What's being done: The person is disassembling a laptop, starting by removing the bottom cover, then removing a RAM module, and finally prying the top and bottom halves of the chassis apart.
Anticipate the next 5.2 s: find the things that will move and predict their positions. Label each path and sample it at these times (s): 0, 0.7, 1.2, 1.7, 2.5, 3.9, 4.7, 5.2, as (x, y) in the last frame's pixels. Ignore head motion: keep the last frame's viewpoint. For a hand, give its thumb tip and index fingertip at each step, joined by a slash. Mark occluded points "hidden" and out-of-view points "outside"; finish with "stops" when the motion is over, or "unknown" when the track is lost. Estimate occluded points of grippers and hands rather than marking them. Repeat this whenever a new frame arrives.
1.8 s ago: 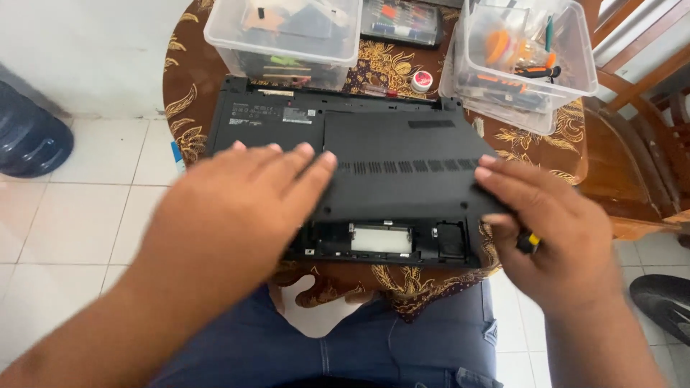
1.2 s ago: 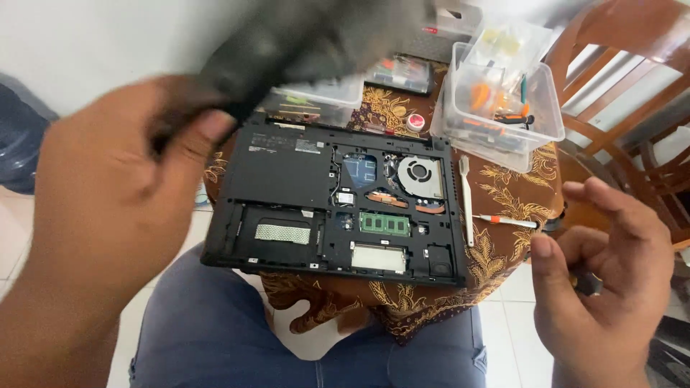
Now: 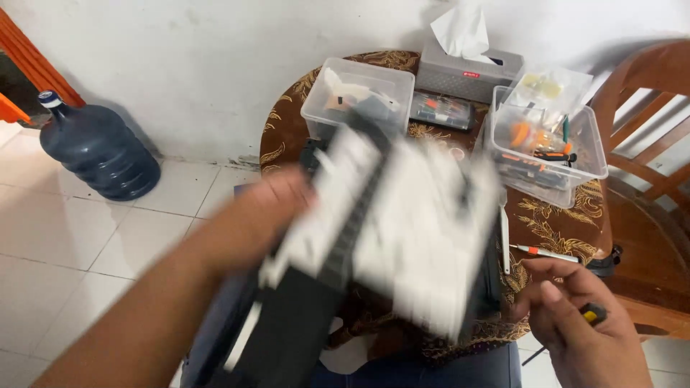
black laptop bottom cover with silver lining: (367, 237) (317, 54) (321, 92) (336, 99) stops
yellow and black screwdriver: (590, 316) (508, 353) (491, 359) (525, 323) (509, 309) (469, 315) (459, 301) (459, 298)
left hand: (316, 200)/(306, 214) (324, 55)/(319, 60) (323, 93)/(316, 109) (317, 115)/(302, 148) (297, 217)/(288, 196) (402, 283)/(395, 240) (404, 260)/(405, 232) (398, 238)/(410, 242)
right hand: (547, 282)/(529, 265) (463, 337)/(451, 309) (450, 342)/(437, 321) (491, 304)/(491, 287) (477, 292)/(490, 262) (462, 312)/(443, 266) (448, 286)/(446, 251) (447, 285)/(444, 242)

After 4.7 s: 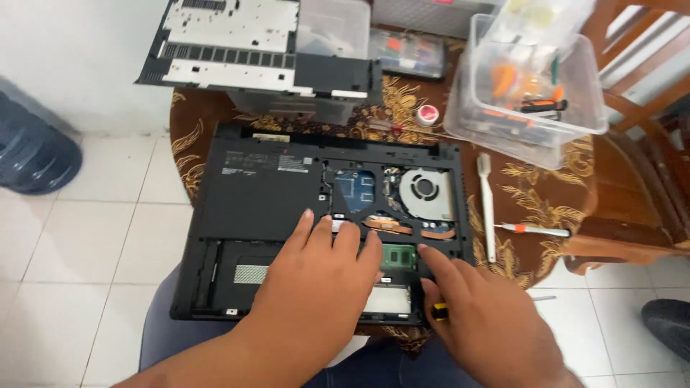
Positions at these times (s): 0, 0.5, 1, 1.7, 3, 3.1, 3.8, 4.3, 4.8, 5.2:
green RAM module: (395, 257) (396, 257) (396, 215) hidden (253, 44) stops
yellow and black screwdriver: (441, 311) (442, 312) (444, 311) (447, 312) (521, 297) (524, 296) (423, 347) (428, 363) (434, 353) (505, 297)
left hand: (372, 277)/(371, 240) (362, 252)/(377, 252) (367, 219)/(372, 234) (275, 9)/outside (353, 317)/(356, 271) (339, 314)/(345, 272) (353, 333)/(349, 277) (351, 348)/(349, 294) (348, 339)/(348, 291) (355, 343)/(350, 293)
right hand: (428, 293)/(423, 250) (426, 296)/(421, 242) (427, 294)/(431, 231) (428, 297)/(425, 235) (421, 327)/(400, 281) (416, 335)/(398, 280) (395, 347)/(393, 281) (410, 369)/(397, 292) (402, 357)/(395, 284) (408, 351)/(402, 288)

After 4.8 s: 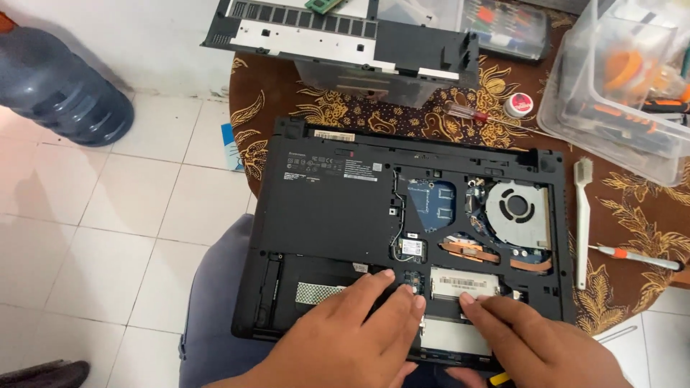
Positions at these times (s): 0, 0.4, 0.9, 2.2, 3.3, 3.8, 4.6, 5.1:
yellow and black screwdriver: (500, 379) (602, 336) (606, 335) (617, 341) (610, 341) (485, 382) outside outside
left hand: (416, 358)/(420, 304) (423, 363)/(420, 306) (432, 353)/(419, 299) (420, 319)/(403, 262) (425, 336)/(412, 253) (437, 360)/(431, 297) outside/(436, 313) (435, 371)/(435, 309)
right hand: (459, 374)/(460, 296) (466, 368)/(469, 301) (490, 373)/(469, 302) outside/(465, 309) (465, 374)/(469, 302) (468, 369)/(463, 302) outside/(530, 318) outside/(560, 328)

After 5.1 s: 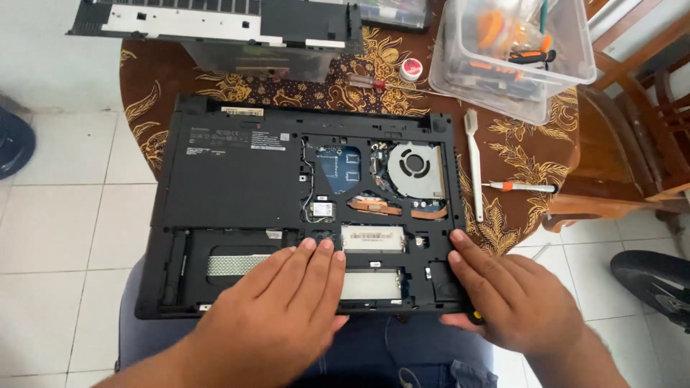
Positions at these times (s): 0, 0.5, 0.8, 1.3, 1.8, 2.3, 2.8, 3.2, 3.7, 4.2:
black laptop: (309, 205) (305, 198) (307, 199) (307, 200) (308, 201) (306, 197) (314, 200) (312, 200) (313, 198) (330, 206)
yellow and black screwdriver: (478, 317) (545, 267) (552, 281) (524, 289) (497, 297) (480, 313) (496, 283) (509, 259) (515, 255) (516, 257)
left hand: (348, 315)/(341, 260) (399, 300)/(414, 285) (406, 306)/(424, 297) (406, 303)/(423, 296) (408, 311)/(426, 296) (375, 317)/(388, 258) (381, 319)/(358, 243) (378, 321)/(355, 240) (280, 319)/(277, 252) (74, 294)/(116, 224)
right hand: (439, 322)/(456, 257) (430, 331)/(455, 289) (433, 325)/(446, 287) (441, 329)/(438, 271) (454, 332)/(461, 246) (445, 325)/(445, 256) (461, 332)/(456, 237) (504, 297)/(460, 204) (516, 279)/(466, 194) (510, 265)/(473, 187)

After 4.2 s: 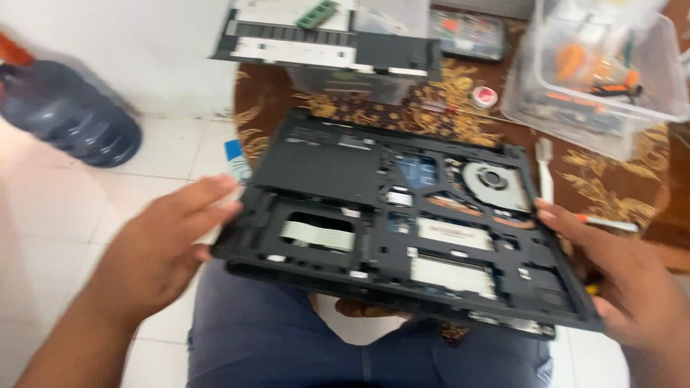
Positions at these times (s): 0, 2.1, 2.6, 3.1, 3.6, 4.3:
black laptop: (401, 216) (379, 204) (405, 203) (399, 205) (410, 205) (396, 200)
yellow and black screwdriver: (592, 290) hidden (490, 330) (484, 327) (483, 310) (504, 361)
left hand: (205, 255)/(237, 206) (198, 258)/(265, 233) (188, 248)/(259, 221) (214, 271)/(265, 242) (293, 323)/(296, 283) (306, 287)/(310, 277)
right hand: (585, 297)/(545, 214) (525, 367)/(534, 321) (491, 328)/(505, 304) (485, 314)/(496, 301) (486, 291)/(509, 289) (513, 335)/(533, 330)

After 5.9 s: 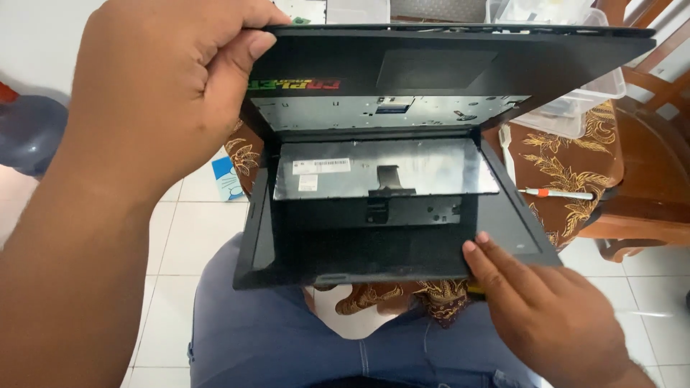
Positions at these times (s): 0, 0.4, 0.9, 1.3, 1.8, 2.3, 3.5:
black laptop: (388, 142) (384, 136) (382, 136) (370, 145) (364, 152) (359, 149) (360, 148)
laptop keyboard with silver backing: (385, 168) (385, 168) (376, 173) (361, 185) (352, 181) (368, 176) (398, 195)
yellow and black screwdriver: (475, 289) (601, 317) (471, 253) (480, 237) (483, 253) (501, 224) (508, 234)
right hand: (501, 286)/(469, 248) (495, 301)/(456, 266) (446, 228)/(447, 184) (445, 221)/(433, 183) (489, 230)/(472, 206) (524, 206)/(492, 162) (519, 220)/(526, 204)

